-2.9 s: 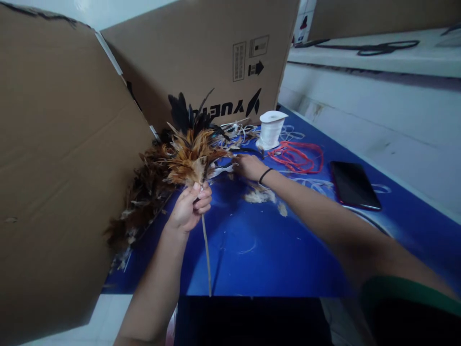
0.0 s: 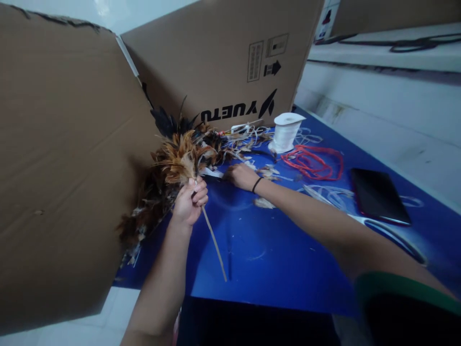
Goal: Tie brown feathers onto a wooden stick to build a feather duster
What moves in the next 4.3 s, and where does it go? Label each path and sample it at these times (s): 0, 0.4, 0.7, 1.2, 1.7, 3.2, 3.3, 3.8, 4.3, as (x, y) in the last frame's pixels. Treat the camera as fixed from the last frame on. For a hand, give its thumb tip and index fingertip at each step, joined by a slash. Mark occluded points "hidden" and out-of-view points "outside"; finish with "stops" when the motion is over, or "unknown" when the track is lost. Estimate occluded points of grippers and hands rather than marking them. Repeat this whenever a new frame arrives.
feather duster on wooden stick: (187, 173) (191, 173) (193, 173) (193, 172) (211, 177) (233, 188) (235, 188) (241, 191) (241, 190)
small brown feather tuft: hidden hidden hidden (222, 153) (258, 168) (262, 186) (263, 186) (264, 185) hidden
left hand: (195, 178)/(199, 182) (198, 178)/(201, 183) (199, 179)/(202, 183) (199, 179)/(202, 183) (217, 186)/(219, 191) (233, 197)/(235, 203) (234, 197)/(237, 203) (241, 202)/(242, 208) (243, 203)/(241, 208)

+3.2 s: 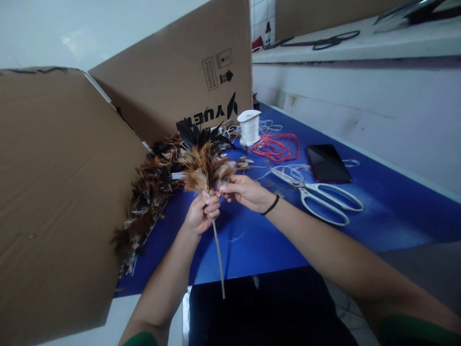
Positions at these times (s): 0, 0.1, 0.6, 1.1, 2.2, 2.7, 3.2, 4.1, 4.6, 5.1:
feather duster on wooden stick: (207, 183) (208, 182) (212, 183) (212, 183) (219, 185) (221, 187) (218, 187) (185, 178) (172, 177) (171, 177)
piece of white string: hidden hidden hidden hidden hidden hidden hidden (246, 154) (224, 144) (265, 139)
left hand: (208, 190)/(210, 195) (209, 191)/(212, 195) (215, 192)/(217, 198) (216, 193)/(216, 198) (222, 195)/(223, 202) (225, 198)/(223, 206) (224, 197)/(217, 206) (195, 183)/(197, 191) (181, 179)/(185, 187) (180, 179)/(184, 186)
right hand: (221, 189)/(222, 188) (220, 190)/(222, 189) (220, 191)/(225, 190) (219, 193)/(226, 192) (224, 198)/(225, 191) (223, 201)/(222, 187) (220, 199)/(219, 189) (256, 153)/(255, 159) (248, 116)/(250, 110) (286, 76)/(301, 60)

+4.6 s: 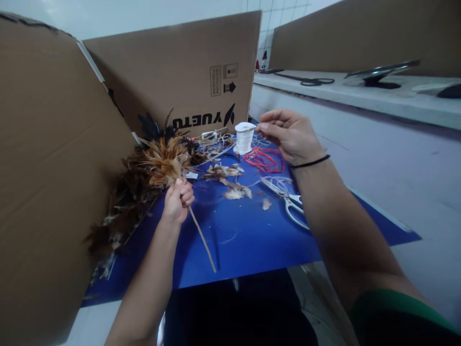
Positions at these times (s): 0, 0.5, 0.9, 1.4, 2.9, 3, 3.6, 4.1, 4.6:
feather duster on wooden stick: (173, 173) (172, 173) (194, 179) (203, 182) (210, 189) (210, 188) (214, 183) (207, 179) (209, 186)
piece of white string: (230, 148) (275, 149) (238, 202) (241, 210) (241, 214) (238, 212) (240, 201) (237, 205) (234, 208)
left hand: (183, 177)/(185, 185) (181, 176)/(184, 184) (203, 184)/(202, 194) (210, 190)/(208, 199) (220, 195)/(220, 200) (219, 195)/(218, 201) (221, 196)/(215, 200) (215, 186)/(208, 194) (217, 193)/(214, 199)
right hand: (258, 127)/(260, 122) (306, 99)/(321, 90) (235, 182)/(233, 166) (229, 195)/(228, 191) (226, 199)/(224, 192) (227, 195)/(226, 189) (243, 199)/(245, 205) (239, 206)/(241, 210) (234, 211)/(236, 213)

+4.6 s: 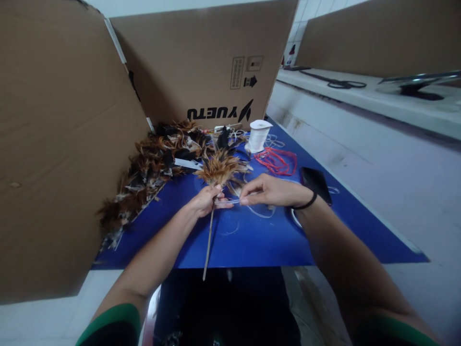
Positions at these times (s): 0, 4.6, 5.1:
feather duster on wooden stick: (218, 178) (236, 183) (259, 222)
piece of white string: (239, 202) (229, 204) (237, 216)
left hand: (224, 186)/(220, 191) (225, 203)/(227, 204) (241, 229)/(241, 234)

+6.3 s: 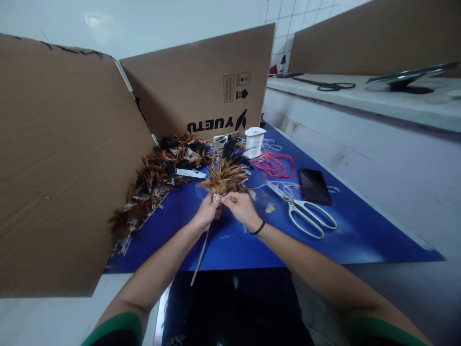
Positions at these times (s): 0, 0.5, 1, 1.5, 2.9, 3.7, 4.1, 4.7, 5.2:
feather duster on wooden stick: (220, 186) (225, 187) (242, 218) (222, 194) stops
piece of white string: (219, 200) (220, 200) (225, 215) (214, 210) (219, 201) (218, 207) (220, 207) (220, 206) (219, 201)
left hand: (223, 193)/(219, 199) (221, 202)/(220, 205) (225, 226)/(224, 226) (214, 204)/(211, 208) (218, 200)/(219, 203) (219, 199)/(220, 202) (221, 203)/(215, 201) (221, 206)/(223, 207) (221, 206)/(221, 207)
right hand: (222, 199)/(223, 205) (227, 201)/(226, 205) (224, 212)/(225, 212) (219, 202)/(222, 204) (218, 201)/(227, 204) (218, 206)/(221, 209) (225, 204)/(226, 208) (224, 203)/(224, 207) (228, 204)/(219, 200)

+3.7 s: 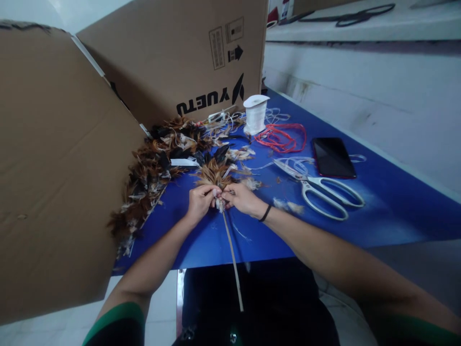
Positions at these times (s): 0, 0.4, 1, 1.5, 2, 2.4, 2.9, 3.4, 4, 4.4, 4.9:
left hand: (219, 189)/(220, 192) (221, 192)/(215, 191) (222, 195)/(225, 196) (223, 195)/(222, 197) (221, 194)/(217, 196) (223, 197)/(215, 196) (220, 195)/(221, 199) (219, 202)/(222, 202) (220, 204)/(220, 205) (219, 204)/(220, 206) (215, 198)/(220, 197)
right hand: (219, 196)/(223, 199) (226, 193)/(228, 198) (224, 193)/(225, 197) (229, 193)/(219, 189) (227, 195)/(223, 198) (226, 198)/(226, 202) (228, 192)/(219, 191) (227, 191)/(223, 188) (228, 191)/(221, 191) (229, 190)/(220, 188) (230, 187)/(223, 189)

